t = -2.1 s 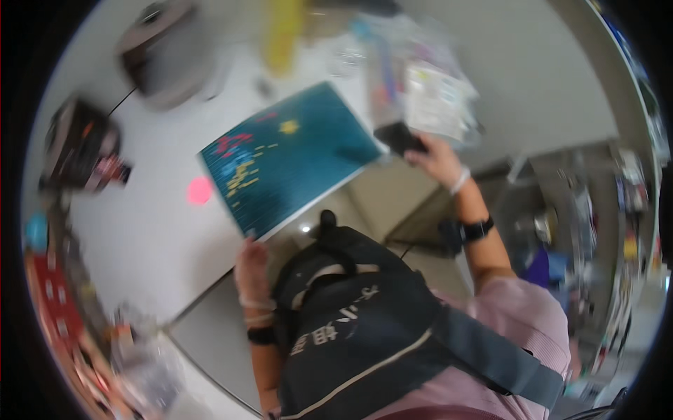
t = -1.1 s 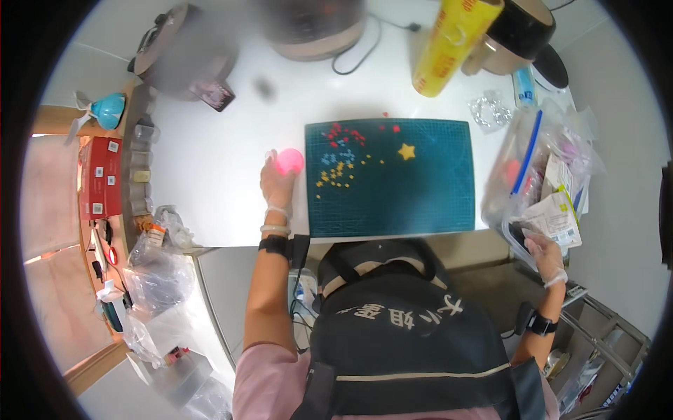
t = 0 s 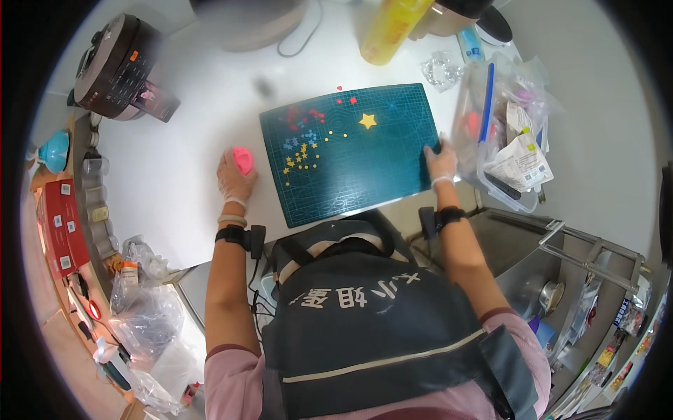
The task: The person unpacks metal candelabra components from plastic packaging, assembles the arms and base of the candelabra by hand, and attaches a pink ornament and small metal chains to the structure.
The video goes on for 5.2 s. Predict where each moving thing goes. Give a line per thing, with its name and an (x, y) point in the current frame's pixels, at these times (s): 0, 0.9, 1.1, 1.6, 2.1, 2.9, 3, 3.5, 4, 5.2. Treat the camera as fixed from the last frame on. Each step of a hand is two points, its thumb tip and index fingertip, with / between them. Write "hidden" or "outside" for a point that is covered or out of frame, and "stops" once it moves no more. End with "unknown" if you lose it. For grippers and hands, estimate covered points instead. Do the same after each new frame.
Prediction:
round pink mold: (242, 161) (219, 186) (219, 186) (219, 186) (219, 186) (219, 186) (219, 186) (219, 186) (219, 186) (224, 184)
green cutting mat: (351, 153) (333, 148) stops
translucent disposable gloves: hidden hidden hidden hidden hidden (265, 158) (258, 151) (265, 145) (349, 73) (177, 187)
left hand: (252, 168)/(231, 149) (251, 197)/(246, 186) (262, 198)/(257, 188) (258, 198)/(256, 188) (346, 171)/(332, 156) (217, 165)/(225, 167) (209, 169)/(216, 169) (251, 138)/(259, 140) (308, 175)/(296, 141) (238, 188)/(221, 177)
right hand: (426, 150)/(443, 138) (341, 90)/(344, 88) (342, 93)/(345, 91) (330, 108)/(333, 102) (320, 94)/(309, 106) (296, 208)/(273, 190) (289, 208)/(274, 188) (274, 176)/(276, 171) (387, 54)/(376, 61) (427, 135)/(435, 129)

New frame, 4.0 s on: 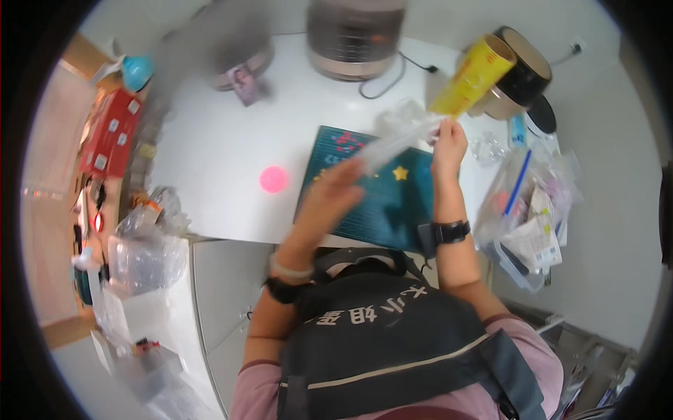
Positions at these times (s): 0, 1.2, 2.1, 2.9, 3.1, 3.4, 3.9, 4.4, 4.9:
translucent disposable gloves: (405, 128) (227, 170) stops
clear plastic bag: (488, 149) (488, 149) (484, 148) (335, 196) (303, 199) (265, 203) (252, 180) (275, 159) (256, 200)
left hand: (356, 188)/(354, 161) (281, 192)/(271, 176) (322, 218)/(312, 210) (314, 206)/(320, 201) (278, 205)/(286, 206) (242, 205)/(248, 208) (231, 193)/(236, 190) (259, 183)/(261, 173) (237, 202)/(248, 191)
right hand: (440, 116)/(431, 120) (456, 199)/(464, 197) (486, 150)/(497, 160) (351, 178)/(352, 163) (322, 180)/(326, 174) (283, 175)/(289, 175) (276, 192)/(276, 191) (303, 163)/(300, 156) (287, 199)/(276, 190)

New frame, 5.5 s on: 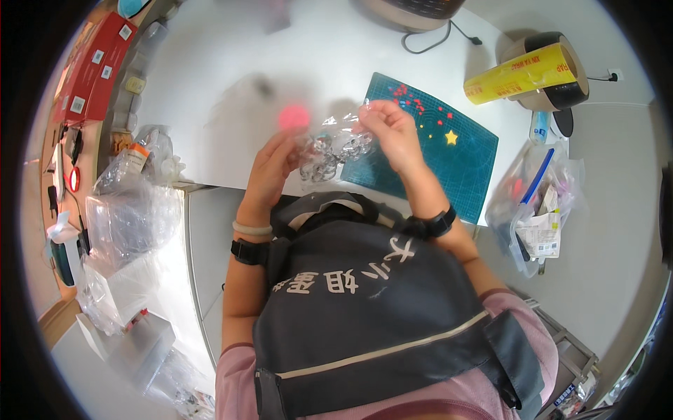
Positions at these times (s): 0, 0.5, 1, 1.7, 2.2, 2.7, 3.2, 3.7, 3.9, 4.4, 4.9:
clear plastic bag: (331, 142) (334, 151) (361, 123) (360, 125) (359, 127) (343, 141) (352, 141) (351, 136) (346, 129) (349, 131) (333, 140)
left hand: (291, 138)/(304, 129) (304, 141)/(314, 132) (321, 114)/(330, 101) (340, 141)/(344, 116) (344, 133)/(337, 95) (346, 139)/(343, 114) (345, 139)/(340, 115) (330, 146)/(334, 136) (321, 137)/(326, 123) (318, 131)/(325, 117) (312, 137)/(319, 126)
right hand: (364, 111)/(361, 107) (355, 117)/(350, 117) (414, 80)/(400, 81) (397, 90)/(392, 88) (404, 86)/(401, 90) (353, 115)/(355, 107) (385, 108)/(385, 100) (401, 115)/(392, 117) (400, 110)/(386, 118) (387, 118)/(381, 120) (370, 133)/(363, 126)

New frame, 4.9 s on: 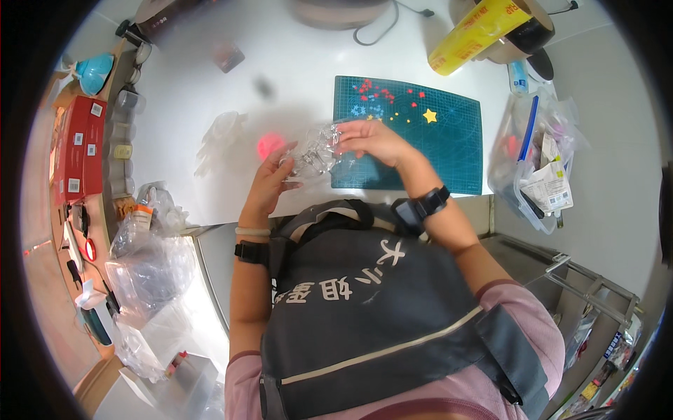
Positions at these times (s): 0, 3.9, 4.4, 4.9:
clear plastic bag: (316, 153) (280, 171) stops

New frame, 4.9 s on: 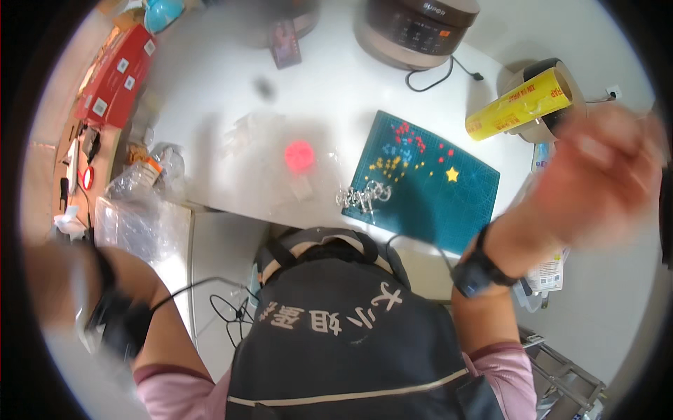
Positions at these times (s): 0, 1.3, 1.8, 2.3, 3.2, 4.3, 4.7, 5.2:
clear plastic bag: (300, 181) (316, 174) (315, 175) (312, 170) (246, 157) stops
small clear packet of sticks: (301, 188) (296, 182) (302, 179) (312, 172) (336, 154) (353, 152) (343, 156) (345, 167)
left hand: (81, 122)/(108, 48) (282, 183)/(287, 181) (287, 181)/(291, 178) (277, 175)/(282, 172) (322, 163)/(326, 157) (356, 165)/(353, 149) (346, 164)/(349, 162) (341, 169)/(344, 167)
right hand: (611, 133)/(591, 85) (341, 158)/(349, 154) (334, 171)/(335, 159) (337, 169)/(339, 169) (338, 157)/(343, 133) (377, 142)/(374, 147) (351, 169)/(352, 159) (361, 154)/(367, 143)

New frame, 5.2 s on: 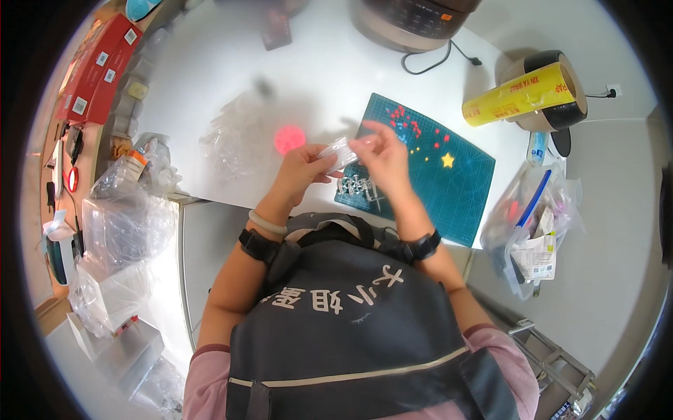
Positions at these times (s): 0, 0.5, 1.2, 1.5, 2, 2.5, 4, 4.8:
silver ornate candelabra piece: (360, 187) (365, 184) (368, 169) (374, 167) (389, 135) (365, 135) (354, 161) (352, 175)
silver ornate candelabra piece: (356, 187) (356, 187) (356, 187) (371, 196) (356, 164) (308, 163) (326, 192) (327, 197)
left hand: (334, 155)/(337, 153) (326, 162)/(322, 151) (351, 193)/(348, 196) (365, 208)/(362, 210) (351, 182)/(354, 182) (321, 177)/(327, 174) (317, 181)/(323, 166) (319, 189)/(324, 178)
right hand: (355, 140)/(362, 128) (374, 181)/(376, 159) (374, 183)/(380, 176) (381, 178)/(381, 175) (396, 149)/(386, 124) (381, 141)/(360, 141) (365, 170)/(366, 143) (357, 184)/(354, 170)

